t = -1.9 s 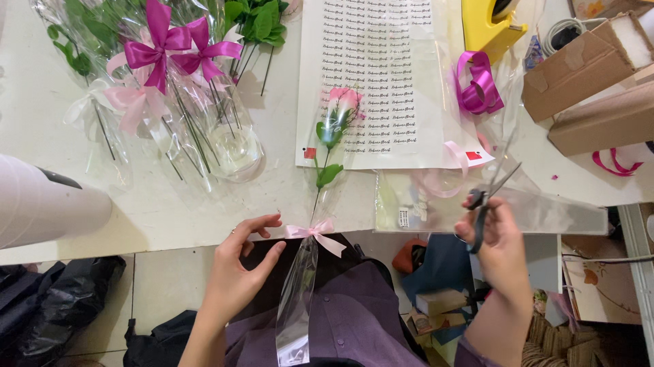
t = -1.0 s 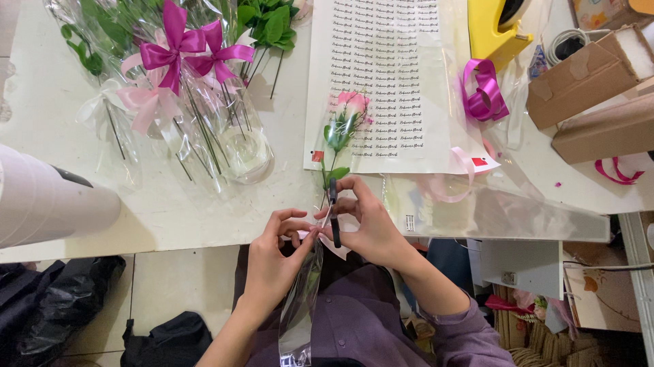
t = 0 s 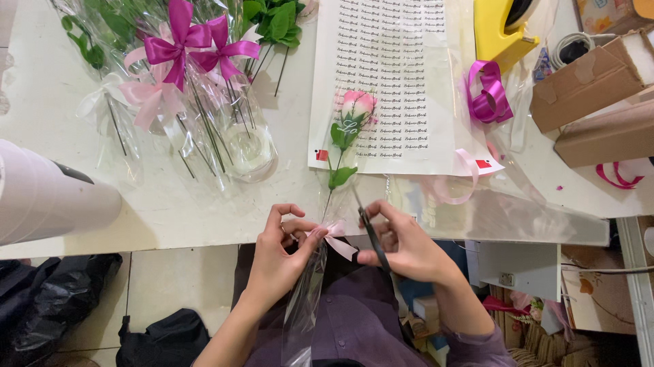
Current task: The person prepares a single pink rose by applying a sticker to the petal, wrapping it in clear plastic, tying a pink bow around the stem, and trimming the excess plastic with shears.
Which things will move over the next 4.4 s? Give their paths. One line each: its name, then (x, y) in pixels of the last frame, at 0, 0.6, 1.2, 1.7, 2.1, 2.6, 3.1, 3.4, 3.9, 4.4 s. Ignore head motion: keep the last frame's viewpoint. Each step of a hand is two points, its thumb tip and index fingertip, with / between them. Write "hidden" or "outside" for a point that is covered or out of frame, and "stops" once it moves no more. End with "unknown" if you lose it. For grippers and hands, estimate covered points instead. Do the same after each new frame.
pink rose in clear sleeve with pink bow: (331, 190) (330, 193) (331, 195) (332, 195) (328, 197) (328, 197) (346, 193) (354, 143) (363, 94) (391, 81)
black and teal scissors: (365, 217) (347, 243) (344, 241) (345, 242) (528, 174) (517, 175) stops
left hand: (322, 232)/(302, 220) (325, 234)/(289, 226) (326, 239)/(295, 225) (327, 237)/(295, 225) (291, 244)/(280, 247) (311, 267)/(310, 258) (333, 265)/(336, 252) (340, 246)/(339, 210) (317, 251)/(323, 240) (300, 262)/(301, 244)
right hand: (353, 260)/(364, 229) (368, 285)/(389, 260) (360, 283)/(377, 263) (361, 282)/(377, 263) (492, 196)/(519, 180) (470, 209)/(471, 197) (370, 249)/(365, 199) (346, 198)/(345, 147) (370, 141)/(370, 93) (382, 122)/(397, 82)

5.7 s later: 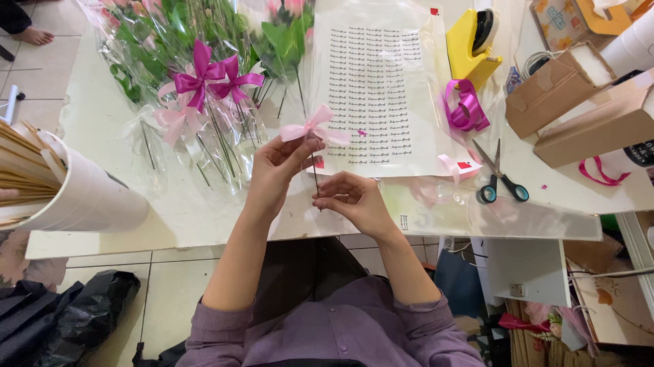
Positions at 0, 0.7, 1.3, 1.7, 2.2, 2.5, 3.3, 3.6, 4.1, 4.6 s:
pink rose in clear sleeve with pink bow: (296, 69) (291, 93) (292, 92) (293, 87) (299, 85) (303, 87) (298, 67) (315, 73) (313, 92) (308, 91)
left hand: (313, 144)/(313, 132) (307, 165)/(306, 149) (309, 163)/(308, 144) (317, 160)/(311, 142) (321, 159)/(317, 141) (321, 158)/(317, 139) (313, 145)/(305, 126) (319, 153)/(313, 136) (323, 167)/(319, 148) (318, 169)/(320, 158)
right hand: (314, 205)/(318, 188) (318, 219)/(320, 202) (316, 214)/(318, 197) (318, 201)/(319, 184) (339, 164)/(330, 169) (338, 188)/(337, 180) (309, 235)/(318, 223) (295, 240)/(304, 229) (312, 226)/(323, 206) (313, 237)/(318, 233)

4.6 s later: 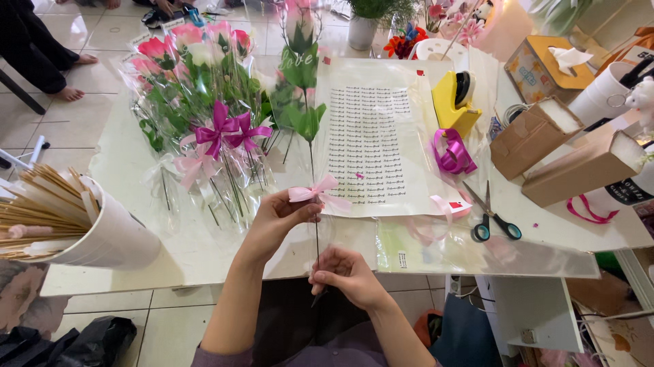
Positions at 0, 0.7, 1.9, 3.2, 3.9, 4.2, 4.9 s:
pink rose in clear sleeve with pink bow: (310, 143) (320, 171) (337, 228) (367, 241) (362, 251) (361, 253) (369, 279)
left hand: (318, 210)/(320, 200) (312, 238)/(315, 222) (243, 203)/(288, 183) (250, 213)/(271, 222) (258, 235)/(260, 239) (264, 241)/(270, 238) (256, 250)/(292, 212)
right hand: (313, 275)/(319, 271) (409, 174)/(416, 155) (336, 235)/(328, 231) (372, 262)/(353, 229) (366, 273)/(359, 246) (367, 278)/(353, 250) (383, 297)/(352, 268)

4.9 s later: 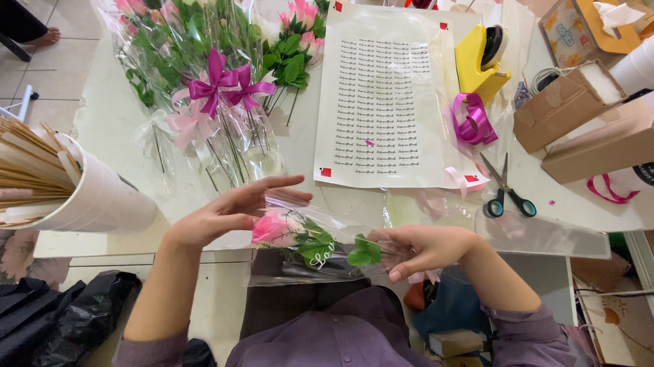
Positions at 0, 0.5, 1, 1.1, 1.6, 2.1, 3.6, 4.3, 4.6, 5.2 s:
pink rose in clear sleeve with pink bow: (378, 254) (376, 246) (378, 247) (379, 248) (380, 243) (381, 246) (359, 217) (369, 200) (374, 197) (369, 194)
left hand: (260, 223)/(299, 181) (217, 172)/(233, 148) (262, 177)/(317, 192) (260, 178)/(319, 179) (186, 175)/(197, 157) (236, 174)/(300, 165) (343, 220)/(346, 186) (347, 214)/(339, 196) (368, 215)/(363, 206) (354, 209)/(351, 204)
right hand: (390, 271)/(359, 239) (390, 271)/(359, 232) (393, 271)/(362, 230) (393, 272)/(361, 234) (394, 267)/(363, 237) (396, 270)/(363, 237) (387, 198)/(326, 224) (388, 200)/(373, 159) (402, 200)/(379, 152) (391, 188)/(394, 156)

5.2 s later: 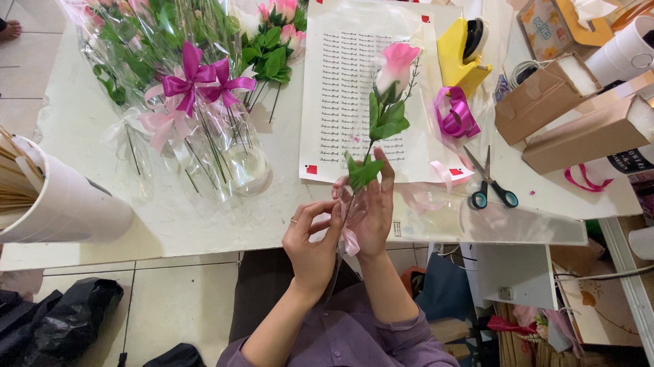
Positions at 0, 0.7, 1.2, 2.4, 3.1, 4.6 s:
pink rose in clear sleeve with pink bow: (355, 191) (348, 205) (329, 207) (312, 187) (322, 215) (339, 189)
left hand: (340, 207)/(337, 201) (315, 167)/(312, 149) (295, 144)/(302, 145) (210, 129)/(198, 82) (197, 155)/(195, 153) (216, 167)/(215, 173)
right hand: (377, 184)/(379, 151) (379, 177)/(344, 151) (381, 182)/(329, 157) (329, 226)/(348, 191) (348, 241)/(359, 202) (391, 213)/(388, 199)

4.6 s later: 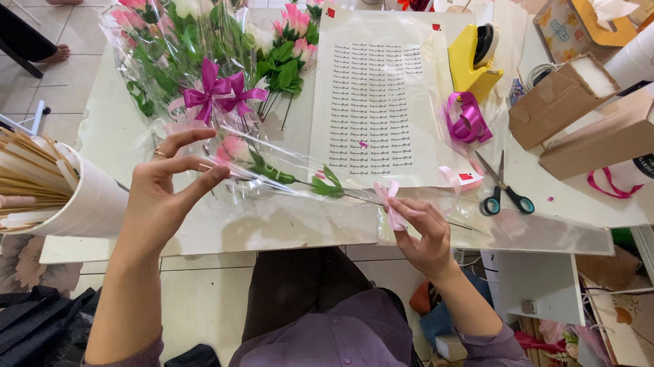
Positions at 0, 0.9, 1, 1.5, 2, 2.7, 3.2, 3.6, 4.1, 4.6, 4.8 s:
pink rose in clear sleeve with pink bow: (340, 193) (322, 201) (312, 198) (306, 185) (305, 191) (297, 186) (293, 195) (290, 197) (296, 193) (286, 176) (275, 177)
left hand: (223, 171)/(223, 176) (313, 233)/(276, 165) (294, 195)/(267, 151) (317, 173)/(288, 126) (316, 179)/(312, 124) (212, 113)/(223, 78) (212, 56)/(229, 55) (223, 78)/(234, 78) (223, 72)/(219, 76) (218, 143)/(234, 115) (218, 147)/(272, 123)
right hand: (395, 217)/(391, 203) (361, 217)/(387, 238) (347, 222)/(367, 234) (340, 234)/(347, 195) (321, 239)/(340, 203) (308, 229)/(340, 203) (307, 233)/(335, 213) (309, 231)/(338, 214) (314, 228)/(345, 215) (299, 217)/(334, 203) (288, 221)/(324, 205)

